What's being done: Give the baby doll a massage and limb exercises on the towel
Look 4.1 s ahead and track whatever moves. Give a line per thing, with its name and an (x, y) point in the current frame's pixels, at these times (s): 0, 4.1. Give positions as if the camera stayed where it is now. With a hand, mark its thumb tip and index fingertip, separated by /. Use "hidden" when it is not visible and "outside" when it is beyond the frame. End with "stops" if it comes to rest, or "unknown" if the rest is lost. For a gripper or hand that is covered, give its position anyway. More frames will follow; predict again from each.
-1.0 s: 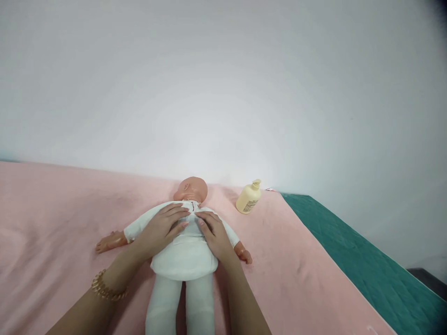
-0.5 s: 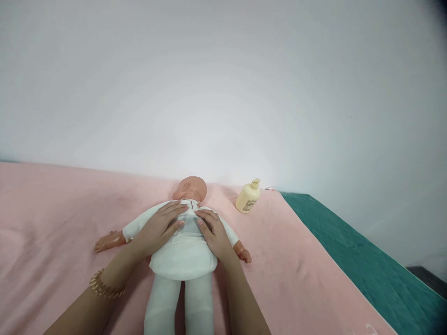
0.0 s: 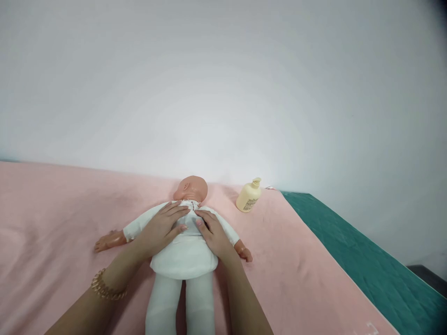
right hand: (196, 220)/(193, 212) (210, 220)/(204, 217)

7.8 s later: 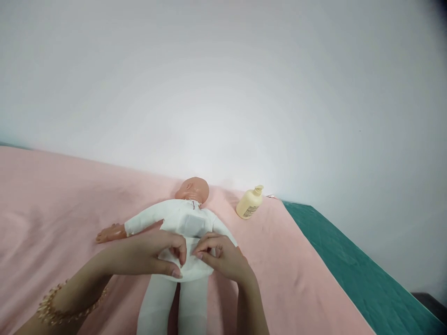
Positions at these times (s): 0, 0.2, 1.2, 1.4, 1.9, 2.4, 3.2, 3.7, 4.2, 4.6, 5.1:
left hand: (179, 275)/(181, 268) (182, 267)/(182, 263) (187, 248)/(169, 247) (188, 240)/(172, 245) (187, 247)/(171, 249) (189, 228)/(190, 223) (192, 231)/(193, 219) (190, 226)/(191, 213) (191, 227)/(191, 217) (188, 224)/(190, 211) (189, 226)/(191, 211)
right hand: (195, 256)/(191, 259) (196, 250)/(193, 256) (197, 242)/(193, 250) (199, 237)/(194, 244) (195, 242)/(190, 251) (203, 224)/(197, 224) (196, 223)/(191, 220) (196, 222)/(194, 214) (195, 222)/(192, 217) (196, 222)/(194, 213) (195, 223)/(194, 211)

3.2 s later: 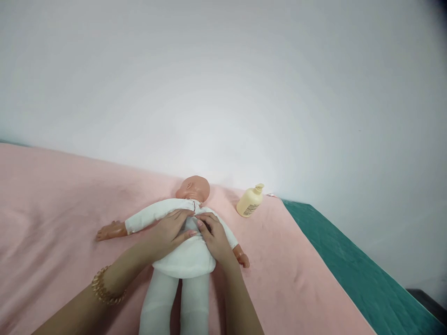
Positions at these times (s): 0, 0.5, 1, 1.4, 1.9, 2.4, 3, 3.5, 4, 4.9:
left hand: (194, 229)/(194, 217) (192, 225)/(193, 211) (192, 225)/(192, 216) (190, 223)/(192, 209) (191, 224)/(192, 209) (190, 225)/(193, 208) (184, 214)/(187, 218) (193, 252)/(177, 274) (192, 261)/(182, 279) (183, 247)/(185, 259)
right hand: (197, 221)/(192, 218) (198, 221)/(195, 213) (197, 220)/(193, 215) (198, 220)/(195, 211) (197, 221)/(195, 210) (196, 222)/(194, 209) (215, 221)/(207, 223) (196, 259)/(199, 276) (195, 263)/(199, 277) (195, 247)/(188, 255)

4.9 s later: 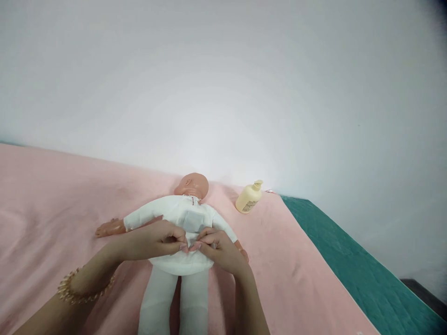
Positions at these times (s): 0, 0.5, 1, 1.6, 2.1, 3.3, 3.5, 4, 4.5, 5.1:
left hand: (182, 244)/(184, 256) (184, 236)/(185, 248) (187, 235)/(184, 248) (187, 213)/(183, 221) (187, 215)/(187, 221) (185, 217)/(186, 214) (184, 217)/(187, 213) (183, 215)/(187, 207) (181, 215)/(187, 208) (180, 207)/(182, 201)
right hand: (193, 244)/(187, 251) (197, 234)/(190, 240) (195, 237)/(188, 247) (200, 208)/(193, 213) (198, 210)/(191, 218) (199, 209)/(194, 207) (198, 209)/(192, 210) (197, 210)/(194, 204) stops

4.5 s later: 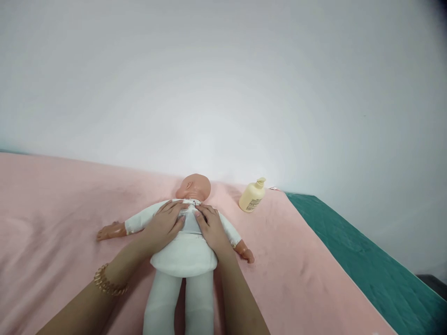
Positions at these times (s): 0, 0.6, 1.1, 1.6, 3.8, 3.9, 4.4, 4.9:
left hand: (183, 216)/(189, 209) (182, 208)/(183, 203) (178, 205)/(181, 217) unknown
right hand: (196, 211)/(193, 206) (197, 211)/(194, 206) (214, 204)/(206, 207) (212, 269)/(198, 269) (198, 243)/(193, 249) (198, 244)/(192, 248) (199, 237)/(193, 246) (201, 231)/(193, 237)

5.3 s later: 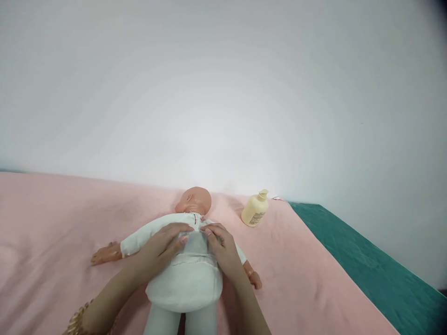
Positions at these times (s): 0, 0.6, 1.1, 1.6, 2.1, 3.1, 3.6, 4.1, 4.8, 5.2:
left hand: (186, 235)/(193, 231) (187, 238)/(194, 231) (190, 238)/(194, 233) (189, 239)/(192, 225) (190, 241)/(192, 228) (177, 312)/(181, 310) (189, 285)/(184, 296) (189, 285)/(180, 298) (188, 270)/(177, 283) (187, 250)/(183, 267)
right hand: (206, 229)/(198, 230) (203, 230)/(196, 230) (200, 231)/(194, 231) (197, 235)/(193, 223) (195, 236)/(191, 226) (195, 299)/(190, 308) (196, 283)/(195, 300) (195, 281)/(194, 298) (195, 274)/(198, 294) (200, 258)/(194, 268)

